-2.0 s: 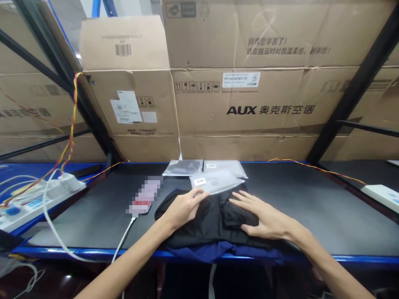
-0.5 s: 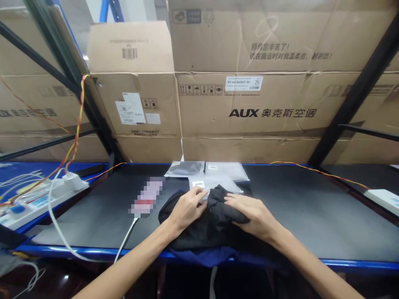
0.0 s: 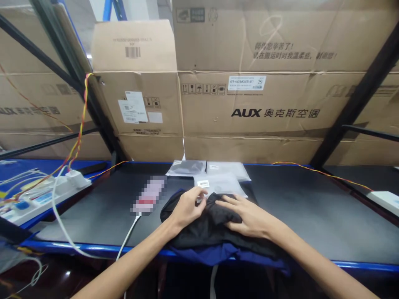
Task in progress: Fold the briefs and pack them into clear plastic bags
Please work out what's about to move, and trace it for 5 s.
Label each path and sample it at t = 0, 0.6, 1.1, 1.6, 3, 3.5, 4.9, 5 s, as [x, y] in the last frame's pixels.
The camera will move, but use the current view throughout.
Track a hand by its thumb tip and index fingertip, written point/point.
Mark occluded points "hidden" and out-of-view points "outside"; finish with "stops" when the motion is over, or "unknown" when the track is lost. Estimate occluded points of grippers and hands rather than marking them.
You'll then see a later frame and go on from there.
black briefs: [221, 210] [221, 190] [219, 190] [218, 187] [216, 184] stops
left hand: [204, 199]/[209, 195] [205, 200]/[209, 199] [204, 199]/[208, 199] [203, 199]/[207, 199] [200, 197]/[207, 196] [191, 194]/[202, 193] [226, 205]/[227, 203] [226, 205]/[227, 205]
right hand: [229, 226]/[217, 203] [219, 199]/[220, 192] [222, 208]/[213, 194] [219, 204]/[217, 185] [224, 212]/[215, 200] [241, 200]/[228, 197] [234, 203]/[225, 201] [234, 204]/[225, 202]

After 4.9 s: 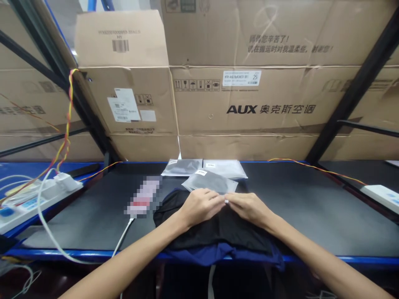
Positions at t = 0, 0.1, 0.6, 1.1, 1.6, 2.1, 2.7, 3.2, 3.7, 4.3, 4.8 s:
black briefs: [211, 184] [211, 183] [215, 188] [214, 191] [222, 192] [192, 162] [187, 161] stops
clear plastic bag with label: [211, 184] [211, 183] [214, 188] [214, 191] [220, 191] [189, 162] [185, 162] stops
black briefs: [213, 228] [213, 228] [213, 228] [213, 228] [213, 228] [213, 228] [213, 228] [213, 228] [213, 228] [212, 215] [213, 217]
left hand: [222, 204]/[223, 202] [222, 205]/[223, 204] [215, 204]/[215, 204] [183, 193]/[187, 195] [212, 196]/[225, 191] [181, 167]/[189, 159] [179, 174]/[186, 163] [206, 220]/[211, 198] [206, 220]/[210, 198] [198, 181]/[202, 176] [197, 182]/[201, 179]
right hand: [230, 202]/[221, 201] [231, 203]/[221, 201] [237, 207]/[226, 204] [246, 207]/[235, 204] [249, 204]/[238, 199] [239, 210]/[231, 205] [240, 211]/[232, 205] [230, 218]/[222, 195] [231, 221]/[222, 199] [240, 184]/[236, 181] [246, 188]/[240, 187]

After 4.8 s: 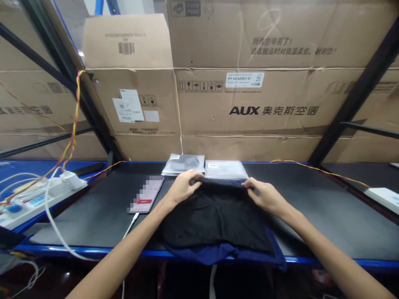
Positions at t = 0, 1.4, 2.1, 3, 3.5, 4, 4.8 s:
black briefs: [217, 216] [215, 207] [212, 206] [210, 206] [229, 206] [225, 207] [241, 205]
left hand: [200, 183]/[203, 179] [179, 215]/[182, 217] [179, 203]/[177, 195] [181, 201]/[183, 191] [225, 206]/[235, 204] [203, 198]/[199, 201] [225, 201]/[226, 187]
right hand: [248, 189]/[242, 187] [262, 222]/[256, 225] [252, 208]/[250, 206] [226, 226]/[218, 209] [246, 219]/[239, 205] [250, 216]/[242, 204] [265, 215]/[258, 203]

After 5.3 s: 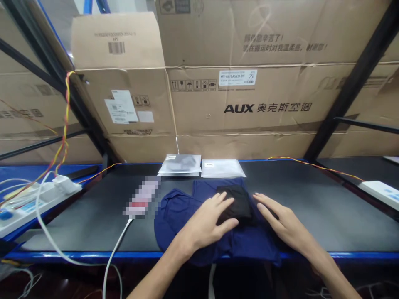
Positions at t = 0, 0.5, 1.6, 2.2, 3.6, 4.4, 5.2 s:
black briefs: [236, 203] [230, 205] [232, 208] [230, 206] [216, 187] [212, 184] [211, 183]
clear plastic bag with label: [223, 168] [223, 168] [221, 178] [205, 182] [209, 183] stops
left hand: [236, 224]/[234, 199] [201, 216]/[203, 198] [201, 195]/[215, 191] [201, 197]/[203, 204] [199, 201]/[204, 200] [197, 202]/[201, 200] [190, 200]/[199, 196]
right hand: [259, 207]/[251, 197] [234, 221]/[224, 199] [240, 226]/[226, 199] [240, 215]/[227, 201] [211, 196]/[209, 181] [211, 198]/[200, 192] [212, 207]/[203, 194]

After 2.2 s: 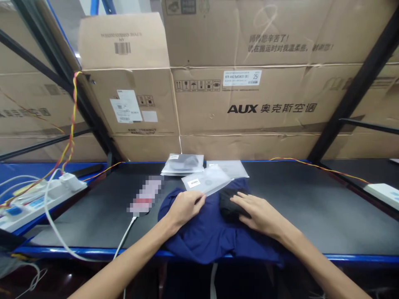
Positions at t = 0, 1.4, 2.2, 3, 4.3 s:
black briefs: [233, 206] [219, 186] [216, 184] [214, 182] [208, 185]
left hand: [204, 197]/[206, 203] [203, 200]/[207, 199] [201, 201]/[204, 199] [194, 199]/[202, 196] [217, 206]/[218, 207]
right hand: [243, 215]/[230, 201] [214, 195]/[212, 181] [214, 197]/[203, 191] [215, 206]/[206, 194] [227, 205]/[220, 205]

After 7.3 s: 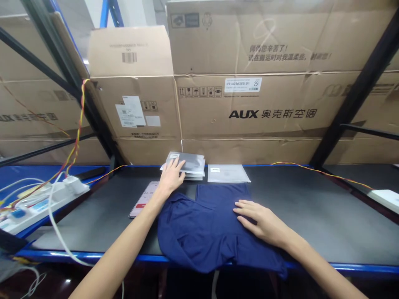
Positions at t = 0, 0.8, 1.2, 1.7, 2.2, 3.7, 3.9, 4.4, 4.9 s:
navy blue briefs: [214, 227] [214, 227] [214, 227] [214, 227] [214, 227] [218, 230] [217, 230] [217, 224] [217, 215]
left hand: [183, 172]/[185, 161] [184, 170]/[186, 164] [182, 174]/[185, 161] [207, 209]/[210, 193] [211, 227]/[215, 206] [188, 218]/[197, 212] [184, 233]/[190, 220] [178, 235]/[177, 233] [185, 212]/[183, 212]
right hand: [241, 219]/[232, 212] [241, 219]/[233, 212] [240, 219]/[233, 212] [234, 220]/[227, 202] [233, 226]/[226, 204] [251, 224]/[242, 212] [258, 244]/[246, 228] [272, 251]/[261, 244] [256, 214]/[259, 217]

